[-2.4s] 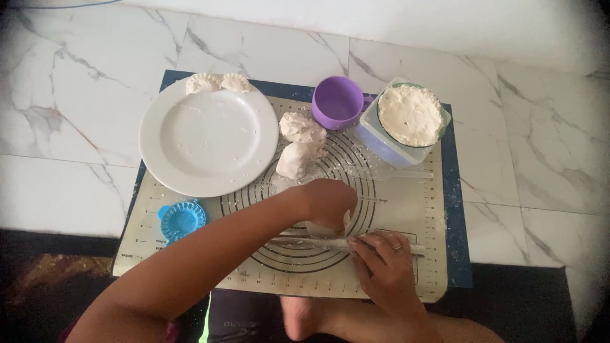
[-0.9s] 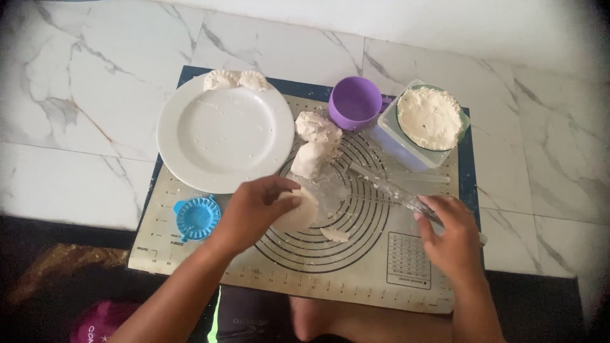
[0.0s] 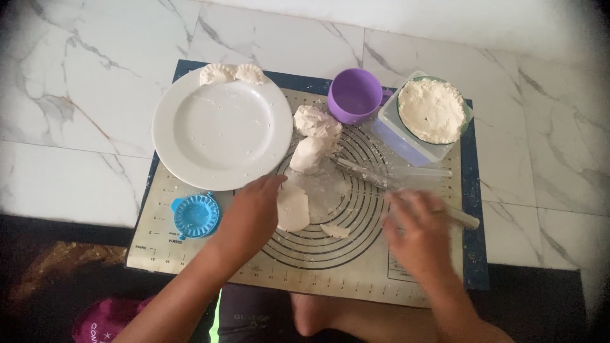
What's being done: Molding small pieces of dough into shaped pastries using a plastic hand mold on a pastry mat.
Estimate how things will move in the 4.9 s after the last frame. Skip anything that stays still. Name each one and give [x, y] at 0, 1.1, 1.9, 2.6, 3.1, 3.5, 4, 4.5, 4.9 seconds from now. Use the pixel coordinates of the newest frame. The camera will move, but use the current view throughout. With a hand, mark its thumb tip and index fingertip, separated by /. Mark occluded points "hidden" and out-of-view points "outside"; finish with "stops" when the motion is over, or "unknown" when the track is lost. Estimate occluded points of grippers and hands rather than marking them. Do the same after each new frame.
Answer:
blue plastic dumpling mold: [196, 215] [209, 208] [214, 217] [213, 213] stops
small dough scrap: [335, 231] [371, 225] [343, 203] [333, 214] [346, 234] [346, 238] [347, 242] [338, 246] [330, 249]
left hand: [272, 197]/[283, 177] [213, 202]/[204, 185] [199, 206]/[200, 197] [199, 210]/[197, 198] [200, 208]/[195, 197] [199, 208]/[192, 198] [198, 201]/[193, 197] [196, 200]/[193, 197] [196, 207]/[189, 197]
right hand: [385, 212]/[386, 197] [372, 223]/[366, 211] [352, 210]/[343, 199] [333, 238]/[327, 214] [357, 258]/[340, 237] [360, 217]/[351, 199] [360, 254]/[344, 243] [333, 224]/[324, 210] [339, 264]/[330, 250]

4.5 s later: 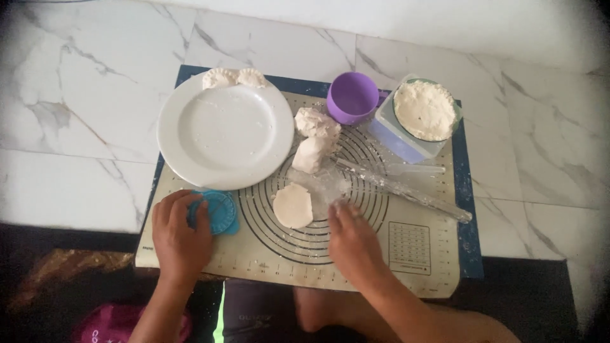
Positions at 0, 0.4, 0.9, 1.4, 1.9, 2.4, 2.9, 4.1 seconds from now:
small dough scrap: [341, 240] [334, 243] [340, 187] hidden hidden hidden hidden hidden
right hand: [335, 220]/[326, 207] [342, 257]/[333, 244] [344, 198]/[340, 185] [313, 162]/[317, 138] [308, 168]/[311, 137] [272, 208]/[278, 185] [275, 187]/[274, 188] [277, 226]/[275, 189]

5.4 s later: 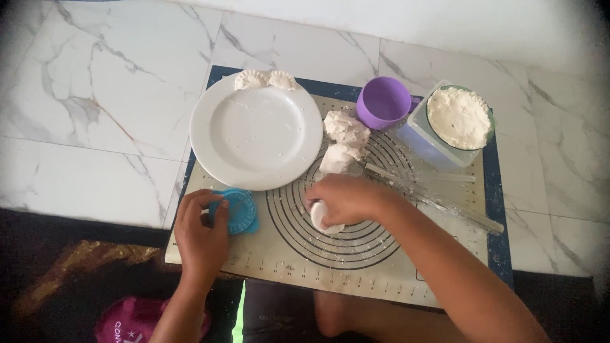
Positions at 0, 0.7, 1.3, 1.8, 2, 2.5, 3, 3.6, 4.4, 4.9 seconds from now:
blue plastic dumpling mold: [237, 211] [314, 214] [361, 212] [371, 226] [368, 216] [370, 216] [367, 209] [356, 203] [358, 201] [366, 197]
flattened dough piece: [323, 216] [385, 215] [397, 228] [381, 228] [381, 228] [379, 226] [368, 209] [366, 207] [369, 202] [379, 197]
left hand: [221, 204]/[220, 199] [305, 200]/[308, 183] [346, 203]/[351, 198] [355, 216]/[360, 210] [352, 209]/[357, 205] [353, 209]/[359, 205] [341, 199]/[348, 194] [347, 214]/[349, 192] [366, 223]/[352, 188] [371, 212]/[361, 179]
right hand: [325, 227]/[314, 211] [391, 206]/[388, 198] [405, 226]/[401, 212] [384, 218]/[390, 204] [388, 220]/[387, 211] [389, 214]/[391, 202] [379, 211]/[378, 181] [363, 204]/[362, 186] [353, 222]/[356, 182] [373, 220]/[369, 177]

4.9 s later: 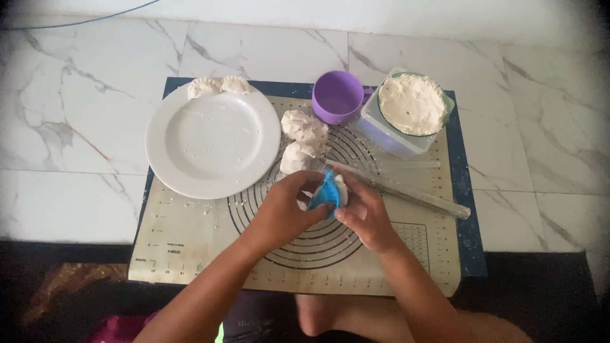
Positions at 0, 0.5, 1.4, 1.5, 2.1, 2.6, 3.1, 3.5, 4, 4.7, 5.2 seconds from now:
blue plastic dumpling mold: [327, 194] [329, 195] [330, 183] [328, 179] [336, 183] [337, 178] [331, 166] [323, 162] [320, 161] [316, 159] [302, 154]
flattened dough piece: [340, 192] [341, 191] [348, 187] [345, 189] [345, 194] [357, 191] [371, 195] [364, 178] [393, 185] [383, 185] [372, 171]
left hand: [330, 208]/[322, 176] [330, 211]/[327, 178] [324, 200]/[321, 192] [315, 186]/[315, 183] [328, 192]/[324, 188] [326, 183]/[324, 179] [317, 167]/[318, 172] [305, 162]/[309, 167] [302, 162]/[306, 166] [298, 161]/[302, 167] [281, 158]/[283, 164]
right hand: [335, 216]/[332, 174] [331, 216]/[329, 183] [349, 186]/[346, 173] [349, 186]/[345, 172] [343, 180]/[343, 171] [357, 174]/[355, 163] [361, 175]/[363, 162] [361, 171]/[374, 150] [415, 164]/[413, 153] [406, 160]/[395, 176] [405, 152]/[377, 144]

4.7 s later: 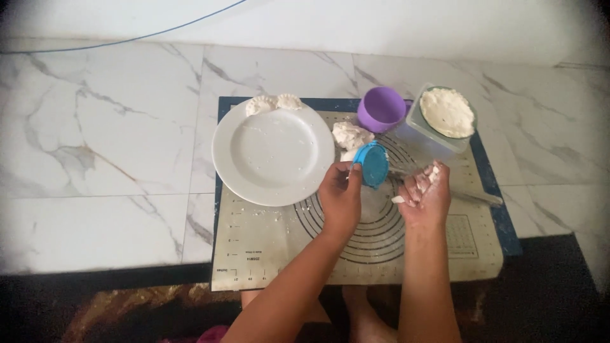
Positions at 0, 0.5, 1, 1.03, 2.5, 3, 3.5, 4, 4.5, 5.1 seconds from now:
blue plastic dumpling mold: [372, 164] [357, 160] [366, 107] [363, 104] [323, 102] [326, 106] [325, 107] [322, 106] [320, 110] [321, 114]
flattened dough piece: [422, 183] [414, 171] [388, 181] [385, 188] hidden [369, 231] [361, 221] [367, 206] [394, 164] [399, 178]
left hand: [356, 167]/[358, 172] [339, 165]/[340, 170] [338, 108]/[343, 117] [335, 105]/[340, 113] [306, 101]/[310, 105] [308, 105]/[312, 107] [308, 107]/[312, 107] [305, 101]/[309, 106] [302, 104]/[303, 112] [299, 108]/[305, 111]
right hand: [441, 160]/[433, 174] [441, 153]/[416, 148] [390, 178]/[386, 164] [386, 183]/[381, 171] [316, 208]/[319, 206] [367, 237]/[370, 222] [353, 230]/[362, 213] [361, 203]/[361, 206] [389, 156]/[383, 150] [393, 151]/[398, 175]

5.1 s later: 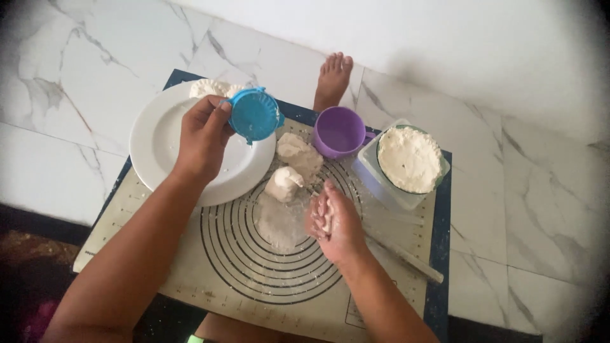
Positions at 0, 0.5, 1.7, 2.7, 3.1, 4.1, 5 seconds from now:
blue plastic dumpling mold: [254, 115] [250, 112] [246, 111] [258, 119] [261, 121] stops
flattened dough piece: [327, 215] [317, 205] [318, 214] [324, 219] [310, 212] [301, 218] [301, 218]
left hand: [226, 102]/[236, 107] [219, 99]/[229, 104] [216, 100]/[222, 107] [228, 106]/[239, 112] [230, 107]/[240, 113] [231, 105]/[244, 109] [234, 107]/[246, 113]
right hand: [331, 182]/[326, 212] [317, 184]/[306, 181] [321, 181]/[306, 203] [324, 182]/[320, 215] [313, 191]/[298, 192] [341, 196]/[340, 185] [366, 206]/[368, 202]

